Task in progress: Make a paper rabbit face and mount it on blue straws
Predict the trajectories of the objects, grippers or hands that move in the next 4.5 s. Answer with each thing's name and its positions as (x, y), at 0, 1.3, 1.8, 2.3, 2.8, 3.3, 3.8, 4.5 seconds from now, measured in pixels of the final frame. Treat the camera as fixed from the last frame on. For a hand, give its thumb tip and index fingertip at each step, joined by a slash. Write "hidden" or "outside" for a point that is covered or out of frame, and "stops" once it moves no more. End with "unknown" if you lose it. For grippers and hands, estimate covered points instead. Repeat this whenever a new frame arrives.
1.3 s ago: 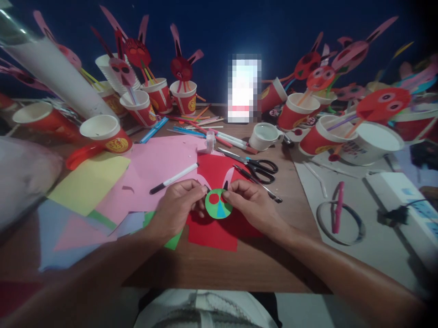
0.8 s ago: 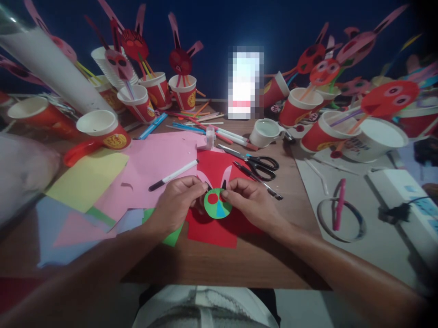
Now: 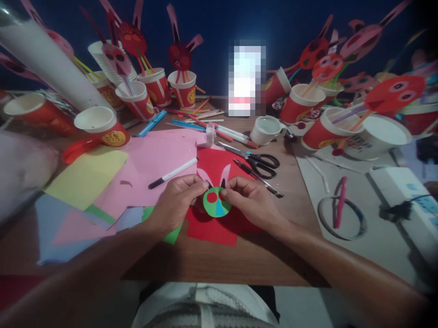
left hand: (208, 184)/(204, 195) (214, 188)/(208, 190) (216, 189)/(210, 194) (218, 193)/(215, 196) stops

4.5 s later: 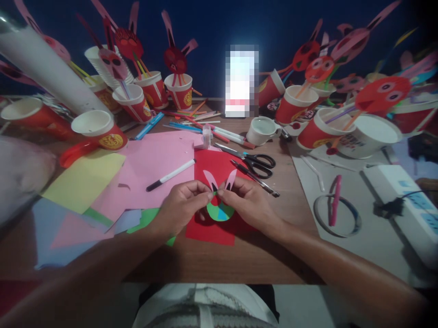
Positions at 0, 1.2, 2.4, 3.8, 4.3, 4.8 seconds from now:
green paper rabbit face with pink ears: (220, 205) (213, 188) (211, 188) stops
left hand: (213, 195)/(210, 199) (203, 184)/(204, 193) stops

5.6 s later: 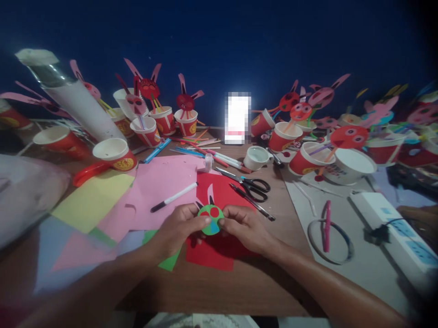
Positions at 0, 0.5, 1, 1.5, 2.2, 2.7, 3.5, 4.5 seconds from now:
green paper rabbit face with pink ears: (211, 219) (208, 219) (208, 218) (206, 213) (207, 216) (208, 217) (202, 210) (204, 212)
left hand: (212, 218)/(210, 222) (212, 219)/(208, 226) (212, 217)/(208, 232) (212, 213)/(205, 231) (212, 215)/(207, 233) (214, 216)/(209, 233) (205, 210)/(205, 233) (209, 212)/(209, 229)
right hand: (217, 221)/(225, 231) (218, 221)/(223, 229) (218, 223)/(225, 230) (217, 222)/(220, 226) (217, 220)/(220, 225) (216, 224)/(221, 226) (218, 218)/(217, 216) (217, 220)/(217, 217)

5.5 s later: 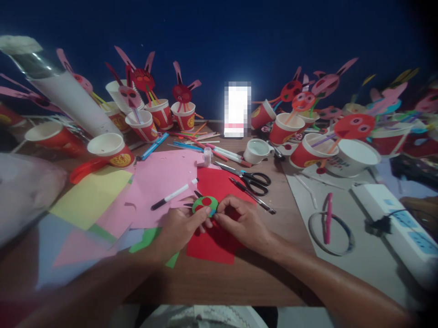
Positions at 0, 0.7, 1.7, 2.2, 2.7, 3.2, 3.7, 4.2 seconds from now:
green paper rabbit face with pink ears: (205, 207) (206, 208) (204, 205) (206, 205) (205, 207) (207, 206) (200, 201) (185, 190)
left hand: (211, 207)/(209, 222) (211, 208)/(209, 218) (209, 206)/(208, 219) (211, 205)/(210, 222) (213, 209)/(211, 215) (211, 210)/(208, 218) (204, 201)/(204, 209) (188, 192)/(184, 188)
right hand: (219, 214)/(220, 217) (219, 212)/(220, 216) (217, 214)/(216, 213) (218, 211)/(218, 211) (218, 214)/(220, 217) (217, 215)/(221, 219) (226, 199)/(229, 202) (253, 187)/(249, 179)

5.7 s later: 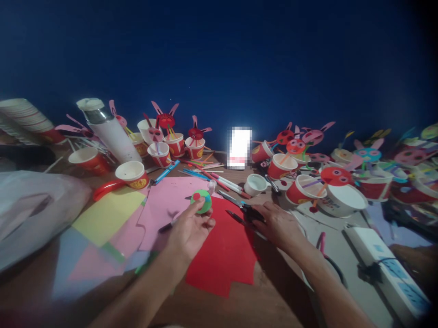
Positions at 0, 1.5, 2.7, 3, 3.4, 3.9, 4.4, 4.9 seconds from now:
green paper rabbit face with pink ears: (201, 201) (193, 198) (196, 199) (199, 201) (201, 202) stops
black-handled scissors: (244, 208) (230, 227) (230, 225) (230, 223) (230, 221) stops
left hand: (205, 200)/(200, 201) (196, 195)/(193, 197) (201, 196)/(196, 199) unknown
right hand: (258, 219)/(253, 211) (242, 245)/(232, 223) (241, 242)/(233, 221) (240, 239)/(233, 220) (239, 236)/(233, 219) stops

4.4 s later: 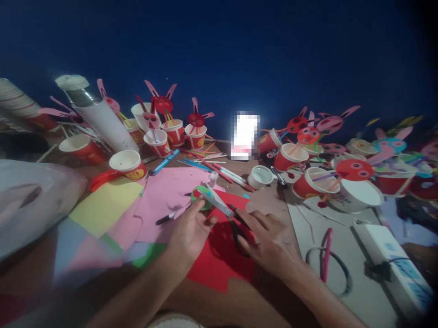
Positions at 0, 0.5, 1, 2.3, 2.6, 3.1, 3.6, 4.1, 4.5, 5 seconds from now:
black-handled scissors: (232, 215) (232, 215) (231, 214) (232, 215) (231, 215) (230, 215) (229, 216) (231, 215) (246, 210) (238, 212)
left hand: (208, 198)/(203, 195) (209, 197)/(204, 194) (208, 197)/(203, 195) (209, 197)/(204, 195) (210, 197)/(204, 197) (211, 199)/(206, 198) (213, 198)/(207, 198) (210, 198)/(204, 199) (215, 201)/(208, 206) (214, 209)/(209, 206)

